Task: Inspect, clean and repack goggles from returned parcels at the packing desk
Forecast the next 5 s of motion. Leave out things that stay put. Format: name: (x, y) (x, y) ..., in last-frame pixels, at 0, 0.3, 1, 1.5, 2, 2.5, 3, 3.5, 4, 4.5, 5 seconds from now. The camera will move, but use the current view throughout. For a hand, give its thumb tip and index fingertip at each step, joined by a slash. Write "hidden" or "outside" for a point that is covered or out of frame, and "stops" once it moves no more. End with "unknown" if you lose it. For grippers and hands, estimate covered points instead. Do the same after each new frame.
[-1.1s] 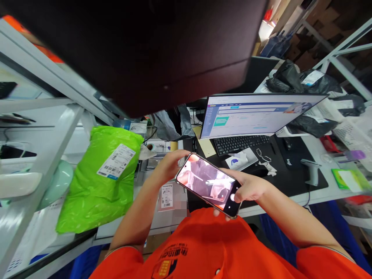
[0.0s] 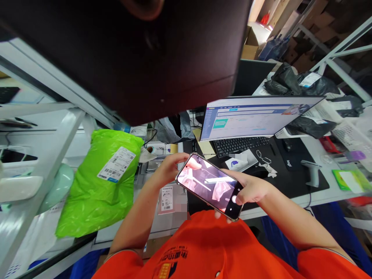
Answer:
smartphone: (210, 187) (210, 187) (210, 186) (210, 186) (209, 187) (209, 186) (210, 187) (225, 176) (287, 198) (289, 210) (288, 181)
clear goggles: hidden hidden hidden hidden hidden hidden hidden (193, 170) (212, 174) (221, 180) (238, 178)
left hand: (193, 171)/(190, 169) (193, 170)/(192, 167) (194, 169)/(190, 166) (191, 169)/(190, 166) (189, 167)/(190, 165) (191, 168)/(189, 166) (190, 171)/(192, 162) (192, 169)/(193, 161) (203, 175)/(200, 164) (212, 184)/(207, 172) (233, 183)/(223, 173)
right hand: (239, 208)/(203, 175) (238, 209)/(203, 174) (238, 208)/(205, 175) (238, 208)/(204, 176) (238, 210)/(205, 177) (239, 209)/(205, 177) (240, 211)/(204, 176) (246, 209)/(224, 174) (308, 227)/(294, 198) (295, 209)/(292, 204) (295, 178)/(293, 177)

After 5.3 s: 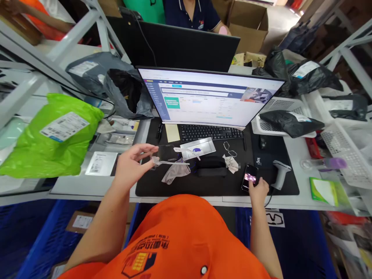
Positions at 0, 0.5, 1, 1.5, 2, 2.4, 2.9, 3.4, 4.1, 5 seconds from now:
clear goggles: (170, 156) (180, 168) (185, 167) (213, 184) (213, 195) (188, 205) (217, 183) (212, 174) (203, 179) (199, 182)
grey cloth pouch: (175, 172) (175, 172) (175, 172) (175, 172) (175, 172) (177, 171) (173, 170) (175, 177) (176, 179) (188, 176)
left hand: (159, 158)/(154, 149) (178, 166)/(174, 157) (181, 170)/(175, 162) (204, 181)/(203, 173) (202, 192)/(206, 182) (177, 213)/(179, 184) (188, 172)/(185, 169) (178, 187)/(182, 184) (180, 188)/(186, 175) (188, 188)/(193, 170)
right hand: (248, 175)/(253, 172) (188, 180)/(195, 151) (197, 187)/(199, 158) (226, 186)/(224, 178) (224, 206)/(220, 203) (202, 211)/(199, 209) (230, 193)/(229, 190) (226, 181)/(225, 180) (221, 187)/(218, 186) (210, 187)/(206, 189)

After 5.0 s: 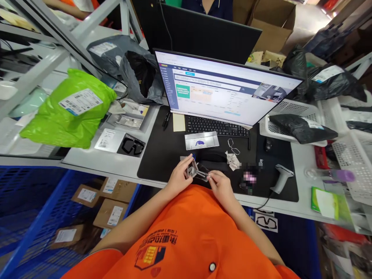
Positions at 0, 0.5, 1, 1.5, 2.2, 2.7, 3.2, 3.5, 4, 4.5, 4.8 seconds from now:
clear goggles: (199, 171) (199, 184) hidden hidden hidden hidden hidden hidden hidden hidden hidden
grey cloth pouch: (189, 166) (195, 169) (201, 164) (201, 171) (204, 172) (220, 157) (210, 161) (211, 162) (220, 166) stops
black zippered glasses case: (212, 160) (212, 160) (212, 160) (212, 160) (212, 160) (205, 168) (212, 175) stops
thin white cord loop: (233, 146) (233, 146) (233, 146) (233, 146) (233, 146) (233, 146) (233, 146) (233, 146) (233, 145) (239, 147) (225, 174)
left hand: (188, 176)/(195, 158) (197, 188)/(212, 175) (199, 186)/(199, 174) (193, 184)/(189, 187) (192, 177)/(195, 166) (198, 176)/(200, 159) (207, 172)/(208, 169) (202, 177)/(205, 175) (203, 176)/(206, 170) (204, 175)/(208, 171) (204, 174)/(209, 172)
right hand: (209, 177)/(204, 178) (203, 178)/(200, 180) (208, 165)/(206, 169) (220, 165)/(219, 165) (229, 167)/(231, 161) (219, 166)/(219, 154) (210, 164)/(209, 158) (202, 167)/(203, 163) (233, 157)/(230, 153) (241, 150)/(241, 150) (234, 171)/(229, 175)

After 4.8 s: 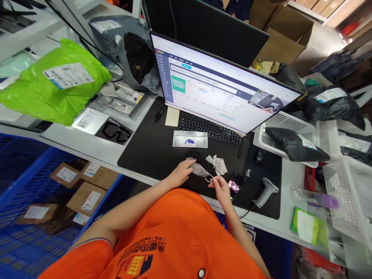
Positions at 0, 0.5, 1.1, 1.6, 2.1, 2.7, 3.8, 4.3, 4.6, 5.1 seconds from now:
black zippered glasses case: (196, 174) (195, 173) (196, 171) (190, 168) (181, 155) (171, 157) (187, 163) (187, 186) (187, 192) (199, 187)
thin white cord loop: (208, 178) (200, 172) hidden hidden hidden hidden hidden hidden hidden hidden
left hand: (186, 175)/(191, 174) (185, 173)/(191, 172) (187, 174)/(195, 167) (182, 179)/(177, 160) (176, 156)/(185, 155) (175, 151)/(175, 149) (181, 151)/(191, 155) (189, 188)/(198, 174) (190, 196)/(200, 185) (205, 171)/(207, 166)
right hand: (216, 177)/(212, 180) (204, 171)/(203, 175) (197, 179)/(205, 161) (201, 182)/(210, 161) (195, 177)/(201, 160) (186, 183)/(185, 189) (222, 146)/(214, 153) (199, 141)/(200, 150) (204, 154)/(203, 161) (223, 176)/(215, 162)

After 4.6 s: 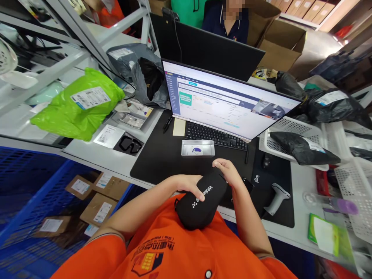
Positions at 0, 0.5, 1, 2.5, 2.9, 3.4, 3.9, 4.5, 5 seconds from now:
black zippered glasses case: (202, 199) (212, 195) (227, 163) (194, 173) (192, 174) (196, 175) (192, 175) (217, 170) (218, 184)
silver inner box tray: (198, 148) (198, 148) (194, 156) (192, 175) (191, 176) (194, 177) (189, 176) (207, 169) (214, 184)
white box sleeve with goggles picture: (119, 140) (119, 140) (119, 140) (119, 140) (119, 140) (119, 140) (118, 143) (166, 160) (169, 169)
left hand: (203, 203)/(211, 192) (215, 178)/(216, 173) (185, 165)/(184, 167) (181, 181)/(180, 178) (173, 185)/(176, 180) (172, 176)/(172, 167) (128, 137)/(104, 125) (152, 155)/(155, 156) (159, 162)/(161, 163)
right hand: (213, 162)/(212, 168) (233, 182)/(223, 169) (235, 168)/(250, 153) (202, 176)/(207, 180) (201, 178)/(206, 180) (205, 178)/(207, 179) (203, 181)/(201, 164) (214, 185)/(225, 167) (226, 198)/(229, 176)

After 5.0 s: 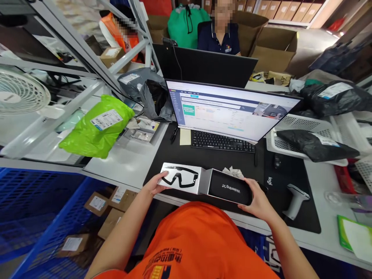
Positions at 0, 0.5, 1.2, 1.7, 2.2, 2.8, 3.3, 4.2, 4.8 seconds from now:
smartphone: (254, 199) (254, 199) (254, 199) (254, 199) (254, 199) (261, 194) (264, 192) (212, 180) (216, 181)
black zippered glasses case: (230, 188) (221, 195) hidden hidden hidden hidden hidden hidden hidden
silver inner box tray: (226, 188) (221, 196) hidden hidden hidden hidden hidden hidden hidden
white box sleeve with goggles picture: (180, 177) (183, 187) (194, 185) (169, 163) (169, 161) (172, 157) (170, 160) stops
left hand: (170, 172)/(172, 173) (172, 181)/(172, 178) (185, 182)/(184, 174) (163, 171)/(167, 172) (165, 168)/(150, 167) (181, 165)/(165, 153) (190, 176)/(178, 163) (195, 169)/(210, 171) (199, 166)/(211, 169)
right hand: (240, 202)/(240, 179) (238, 207)/(229, 184) (205, 199)/(208, 170) (213, 189)/(212, 178) (224, 194)/(220, 185) (252, 198)/(273, 197) (251, 199)/(275, 196) (222, 189)/(230, 169) (219, 187)/(224, 170)

